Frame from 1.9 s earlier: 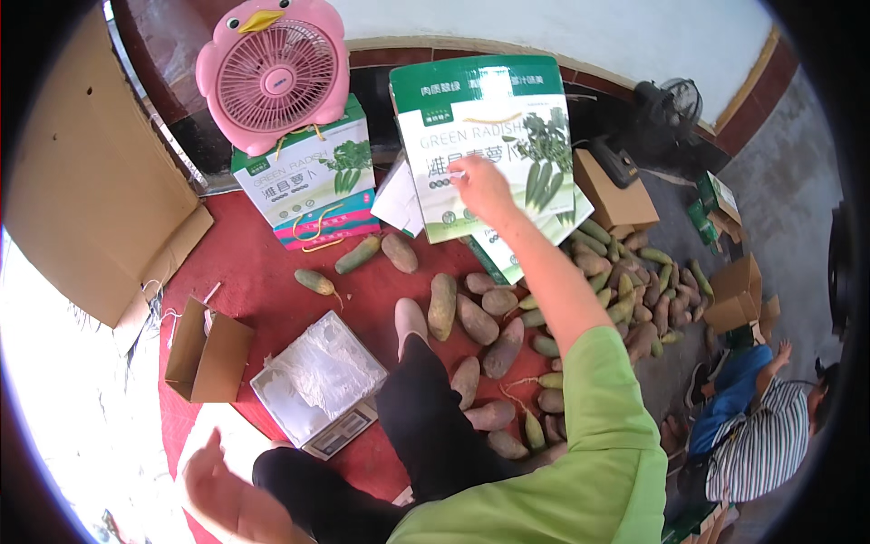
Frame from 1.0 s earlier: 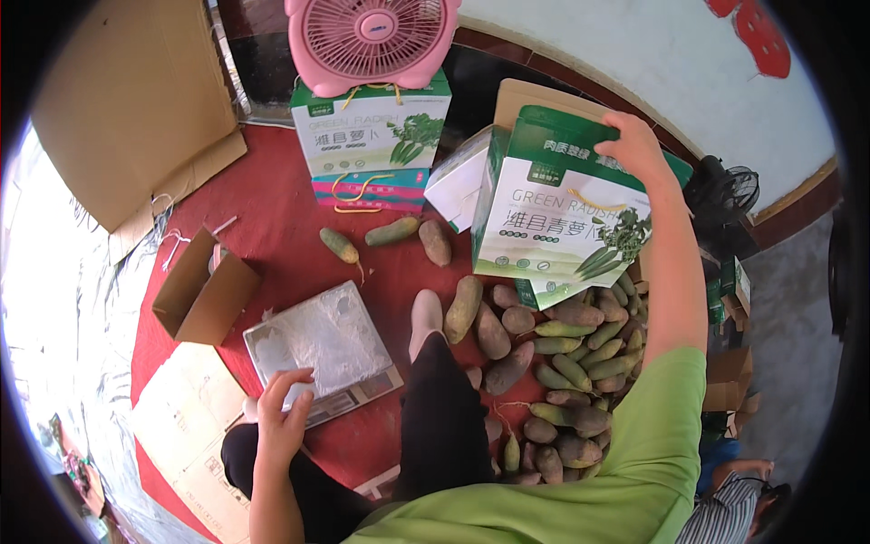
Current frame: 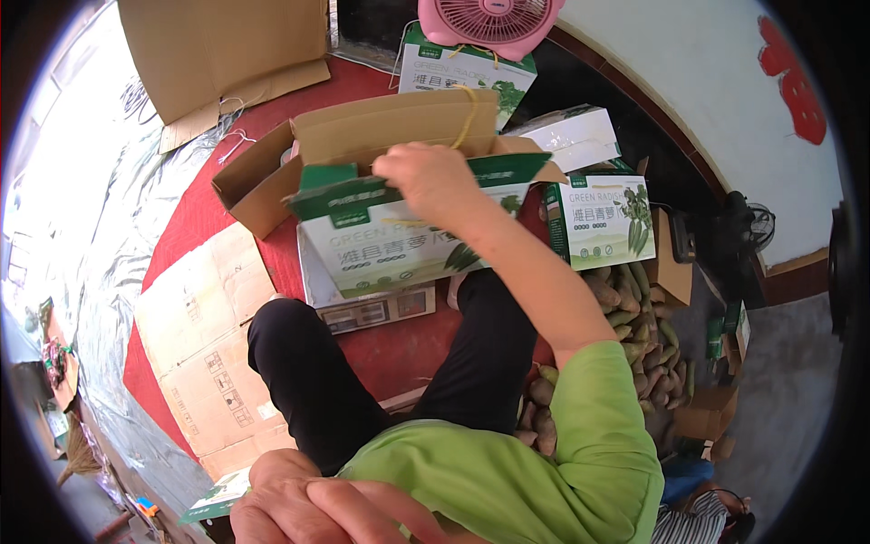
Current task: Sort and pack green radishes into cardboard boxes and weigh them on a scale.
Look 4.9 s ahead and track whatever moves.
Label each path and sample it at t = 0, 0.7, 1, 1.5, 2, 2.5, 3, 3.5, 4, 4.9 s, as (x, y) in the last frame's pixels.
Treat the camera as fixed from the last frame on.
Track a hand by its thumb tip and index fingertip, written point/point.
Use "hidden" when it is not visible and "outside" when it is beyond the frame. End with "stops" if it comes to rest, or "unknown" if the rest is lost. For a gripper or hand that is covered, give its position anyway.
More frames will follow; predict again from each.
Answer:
green and white radish gift box: (415, 197) (406, 226) (393, 231) (373, 232) (377, 238) (378, 245) (373, 250) (377, 250) (374, 249) (384, 247)
left hand: outside (366, 403)/(357, 369) (324, 291)/(314, 252) (323, 249)/(324, 253) (329, 223)/(325, 229) (329, 215)/(329, 219) (319, 241)/(313, 246) (322, 257)/(314, 249) (336, 263)/(331, 253) (330, 267)/(337, 251)
right hand: (400, 179)/(391, 173) (342, 276)/(340, 274) (412, 216)/(408, 212) (429, 206)/(427, 194) (427, 252)/(428, 244) (425, 266)/(424, 256) (423, 240)/(420, 201) (426, 238)/(424, 200) (426, 266)/(413, 249) (416, 263)/(402, 256)

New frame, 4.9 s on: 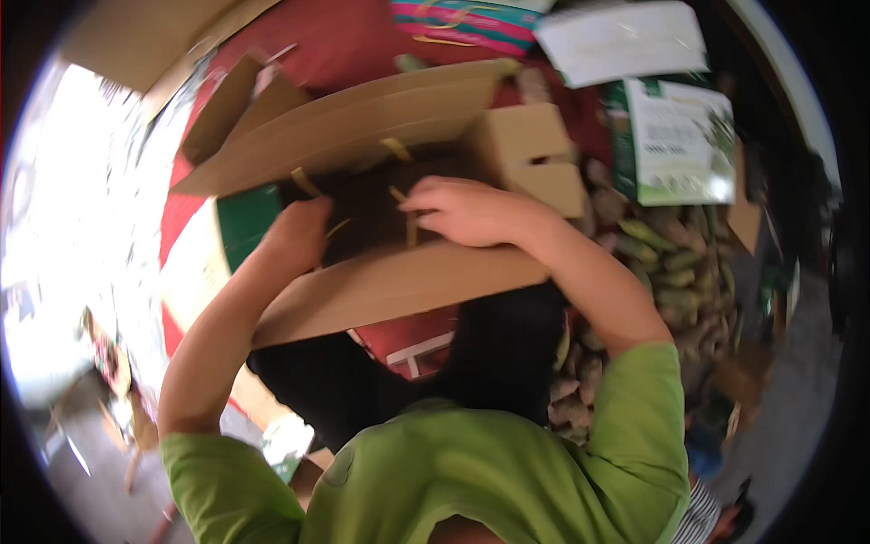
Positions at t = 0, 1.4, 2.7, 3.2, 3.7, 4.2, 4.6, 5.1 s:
green and white radish gift box: (381, 201) (376, 176) (338, 213) (353, 213) (367, 216) (392, 185) (384, 178) (376, 175)
plump muddy brown radish: hidden (516, 306) (447, 144) (427, 180) (419, 196) stops
left hand: (318, 235)/(323, 212) (277, 282)/(277, 269) (309, 307)/(314, 294) (313, 315)/(317, 303) (291, 306)/(300, 282) (289, 291)/(295, 274) (286, 283)/(277, 272) (280, 290)/(286, 276)
right hand: (425, 222)/(406, 210) (516, 323)/(530, 298) (461, 222)/(451, 110) (417, 226)/(402, 212) (340, 180)/(324, 132) (574, 283)/(579, 272) (558, 337)/(566, 328) (545, 342)/(562, 330)

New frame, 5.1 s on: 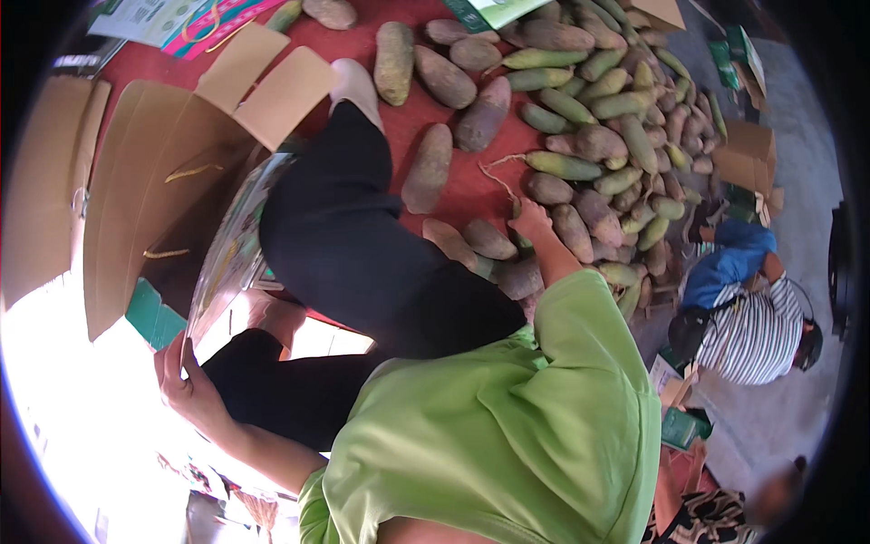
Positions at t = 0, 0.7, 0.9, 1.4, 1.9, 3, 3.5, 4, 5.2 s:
green and white radish gift box: (190, 204) (181, 232) (177, 242) (168, 264) (174, 258) (196, 207) (191, 227) (174, 250) (167, 260)
green radish with long thin root: (521, 231) (530, 198) (543, 111) (180, 201) (237, 209) (238, 184) stops
reddish brown radish: hidden hidden hidden hidden hidden (530, 254) (541, 238) (517, 164) (214, 213)
left hand: (185, 345)/(180, 332) (201, 351)/(192, 333) (201, 346)/(193, 332) (203, 342)/(198, 330) (202, 344)/(199, 335) (188, 339)/(182, 328) (204, 349)/(194, 330) (205, 345)/(197, 336) (211, 350)/(201, 336)
right hand: (510, 225)/(523, 203) (540, 188)/(545, 174) (571, 117)/(578, 80) (168, 213)/(140, 186) (231, 202)/(237, 181) (535, 244)/(556, 241) (526, 249)/(548, 231) (521, 176)/(541, 122) (217, 236)/(208, 199)

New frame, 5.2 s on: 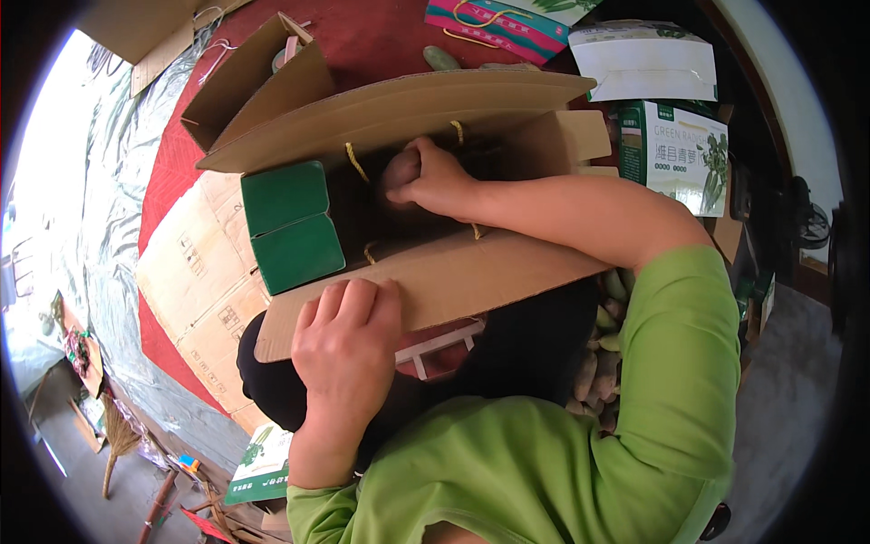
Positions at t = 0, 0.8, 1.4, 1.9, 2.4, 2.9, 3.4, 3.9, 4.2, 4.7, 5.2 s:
green and white radish gift box: (415, 190) (450, 200) (468, 175) (462, 172) (462, 193) (447, 192) (434, 201) (449, 199) (472, 200) (476, 181) (474, 191)
reddish brown radish: (400, 174) (390, 213) stops
thick green radish: hidden hidden hidden (623, 335) (591, 308) (614, 287) (632, 197) (391, 164) (389, 176) stops
long green radish: hidden hidden hidden hidden hidden hidden hidden hidden hidden (610, 350) (618, 321)
left hand: (382, 313)/(385, 292) (358, 304)/(370, 278) (362, 288)/(365, 272) (357, 288)/(357, 272) (377, 298)/(374, 281) (395, 303)/(388, 286) (397, 299)/(390, 289) (394, 298)/(396, 285) (375, 297)/(380, 279) (364, 288)/(365, 277) (405, 308)/(394, 289)
right hand: (393, 197)/(403, 157) (572, 142)/(545, 105) (528, 317)/(528, 311) (606, 333)/(619, 328) (592, 332)/(608, 326) (630, 317)/(627, 317) (692, 287)/(691, 237) (458, 168)/(460, 124) (656, 208)/(648, 170) (595, 334)/(599, 324) (597, 349)/(599, 335)

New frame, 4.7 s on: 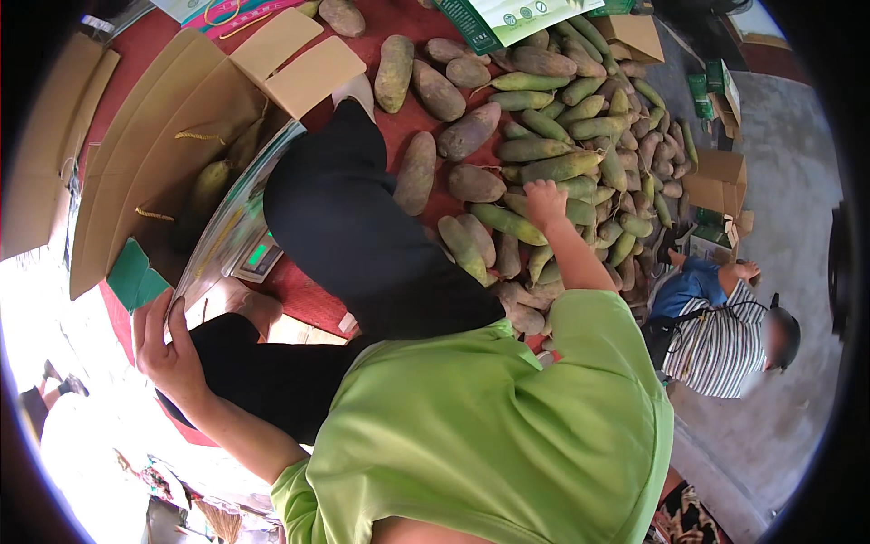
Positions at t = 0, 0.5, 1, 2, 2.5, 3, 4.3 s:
green and white radish gift box: (204, 170) (186, 187) (169, 205) (198, 196) (205, 188) (169, 199) (190, 190)
long green radish: (564, 207) (562, 173) (511, 81) (256, 181) stops
small muddy brown radish: hidden hidden (455, 230) (455, 230) (485, 206) (489, 204) (250, 134)
left hand: (171, 309)/(164, 302) (197, 306)/(178, 299) (198, 297)/(178, 292) (178, 297)/(168, 290) (159, 305)/(154, 293) (198, 301)/(170, 297) (152, 319)/(148, 307)
right hand: (527, 199)/(526, 188) (547, 213)/(540, 198) (496, 124)/(495, 72) (367, 63)/(362, 32) (495, 203)/(486, 187) (499, 209)/(486, 190) (398, 107)/(394, 85)

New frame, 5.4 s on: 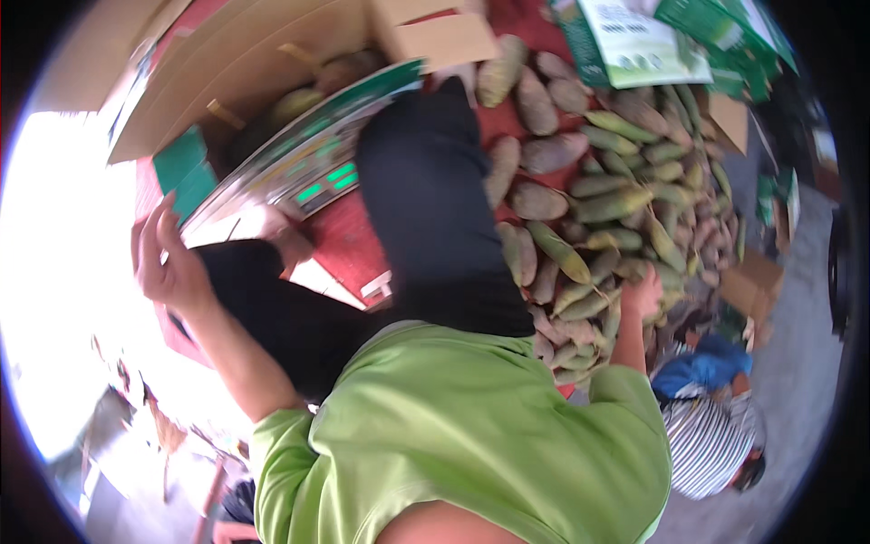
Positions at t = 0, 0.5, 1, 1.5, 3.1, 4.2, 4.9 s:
green and white radish gift box: (285, 109) (245, 140) (212, 137) (201, 153) (218, 138) (241, 121) (167, 183)
tapered green radish: (631, 269) (647, 273) (660, 229) outside (294, 97) stops
left hand: (161, 213)/(166, 196) (180, 204)/(173, 202) (200, 210)/(188, 210) (206, 210)/(191, 212) (198, 191)/(189, 190) (228, 213)/(229, 210) (165, 261)/(168, 259)
right hand: (631, 281)/(648, 262) (633, 288)/(649, 271) (678, 237)/(694, 217) outside (528, 199)/(531, 207) outside (179, 16)/outside

